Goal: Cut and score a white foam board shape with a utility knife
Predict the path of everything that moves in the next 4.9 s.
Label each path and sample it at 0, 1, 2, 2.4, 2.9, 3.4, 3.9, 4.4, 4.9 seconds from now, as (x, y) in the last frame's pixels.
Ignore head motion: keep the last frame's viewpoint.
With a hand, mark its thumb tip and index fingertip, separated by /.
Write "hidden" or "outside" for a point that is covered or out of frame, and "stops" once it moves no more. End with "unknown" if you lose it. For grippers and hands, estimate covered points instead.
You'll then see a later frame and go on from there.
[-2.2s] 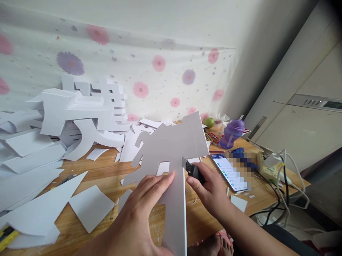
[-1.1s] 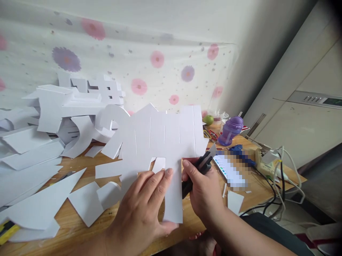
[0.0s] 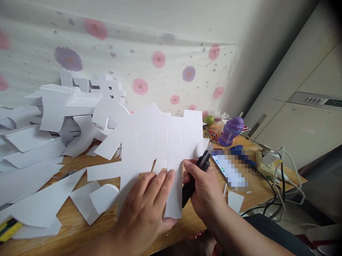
white foam board cutout shape: (158, 151) (150, 145) (159, 150) (161, 151) (160, 149) (160, 149) (164, 153) (166, 154) (159, 148)
black utility knife: (194, 178) (195, 189) (189, 199) (189, 196) (187, 188) (187, 190) (190, 183) (192, 181) (190, 197)
left hand: (166, 210)/(173, 173) (170, 209)/(159, 158) (175, 234)/(163, 163) (175, 239)/(164, 163) (171, 239)/(164, 163) (174, 245)/(165, 163) outside/(169, 168) outside/(170, 171) (176, 247)/(164, 163)
right hand: (184, 159)/(188, 163) (192, 206)/(186, 187) (187, 215)/(180, 198) (187, 214)/(180, 197) (183, 203)/(178, 189) (185, 201)/(179, 188) (186, 198)/(181, 185) (188, 192)/(184, 180) (188, 213)/(181, 197)

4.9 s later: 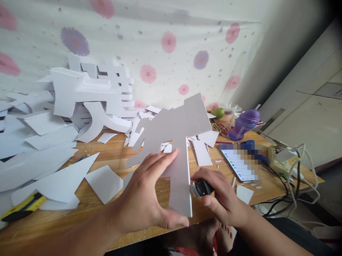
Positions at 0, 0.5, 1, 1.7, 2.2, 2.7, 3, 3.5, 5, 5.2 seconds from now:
white foam board cutout shape: (171, 137) (177, 143) (178, 143) (177, 144) (178, 145) (180, 146) (180, 147) (182, 148) (159, 135) (159, 136)
black utility knife: (204, 188) (205, 176) (205, 169) (204, 175) (205, 175) (206, 167) (207, 167) (209, 170) (214, 187) (210, 189)
left hand: (188, 233)/(176, 153) (187, 248)/(182, 158) (185, 250)/(181, 161) (182, 243)/(180, 160) (186, 249)/(182, 163) (180, 238)/(180, 167) (184, 246)/(181, 167) (185, 243)/(185, 169) (180, 200)/(177, 150) (181, 201)/(177, 151)
right hand: (203, 203)/(193, 187) (202, 190)/(193, 176) (203, 178)/(196, 168) (201, 186)/(193, 174) (202, 184)/(194, 173) (203, 176)/(197, 167) (204, 177)/(197, 168) (208, 177)/(199, 170) (210, 183)/(200, 174) (208, 196)/(200, 188)

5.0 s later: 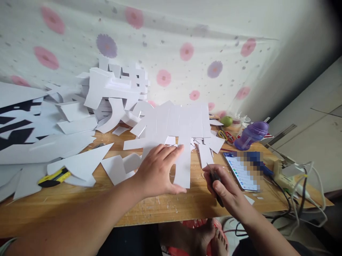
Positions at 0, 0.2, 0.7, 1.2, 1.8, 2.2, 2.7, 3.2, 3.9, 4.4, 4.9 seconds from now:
white foam board cutout shape: (171, 132) (171, 133) (181, 139) (184, 141) (182, 137) (182, 138) (183, 139) (177, 138) (183, 138) (189, 142) (186, 141)
black utility knife: (216, 184) (212, 186) (208, 197) (208, 181) (204, 186) (204, 185) (206, 176) (214, 171) (206, 175) (204, 172) (202, 174)
left hand: (183, 192)/(185, 147) (184, 193)/(185, 148) (195, 215)/(188, 152) (195, 225)/(190, 153) (194, 219)/(186, 150) (193, 218)/(186, 150) (194, 227)/(188, 153) (190, 212)/(186, 152) (187, 213)/(187, 153) (189, 217)/(193, 158) (181, 210)/(189, 157)
right hand: (213, 180)/(204, 172) (210, 191)/(202, 184) (204, 209)/(196, 192) (205, 194)/(198, 180) (202, 198)/(193, 181) (202, 197)/(193, 181) (203, 185)/(198, 174) (211, 174)/(204, 167) (200, 179)/(195, 171) (199, 172)/(199, 170) (201, 169)/(198, 172)

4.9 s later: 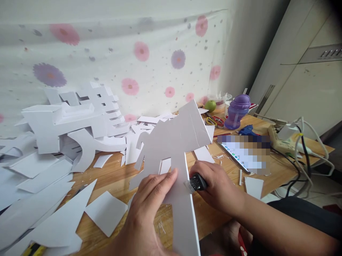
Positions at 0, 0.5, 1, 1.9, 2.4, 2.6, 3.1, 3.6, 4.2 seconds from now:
white foam board cutout shape: (168, 153) (169, 154) (170, 154) (153, 146) (149, 147) (145, 145) (153, 147) (164, 135) (125, 143)
black utility knife: (198, 183) (201, 180) (201, 179) (208, 164) (201, 184) (202, 197) (204, 191) (206, 183) (237, 196)
left hand: (186, 243)/(173, 174) (190, 250)/(177, 176) outside/(175, 177) (184, 210)/(167, 161) (182, 203)/(167, 159) (179, 197)/(163, 156) (190, 211)/(173, 164) (186, 246)/(179, 215) (146, 198)/(143, 189)
right hand: (195, 177)/(193, 182) (197, 175)/(196, 178) (195, 173)/(197, 179) (195, 169)/(196, 169) (189, 193)/(177, 166) (189, 205)/(176, 179) (186, 186)/(187, 179) (190, 169)/(195, 165) (222, 174)/(212, 168)

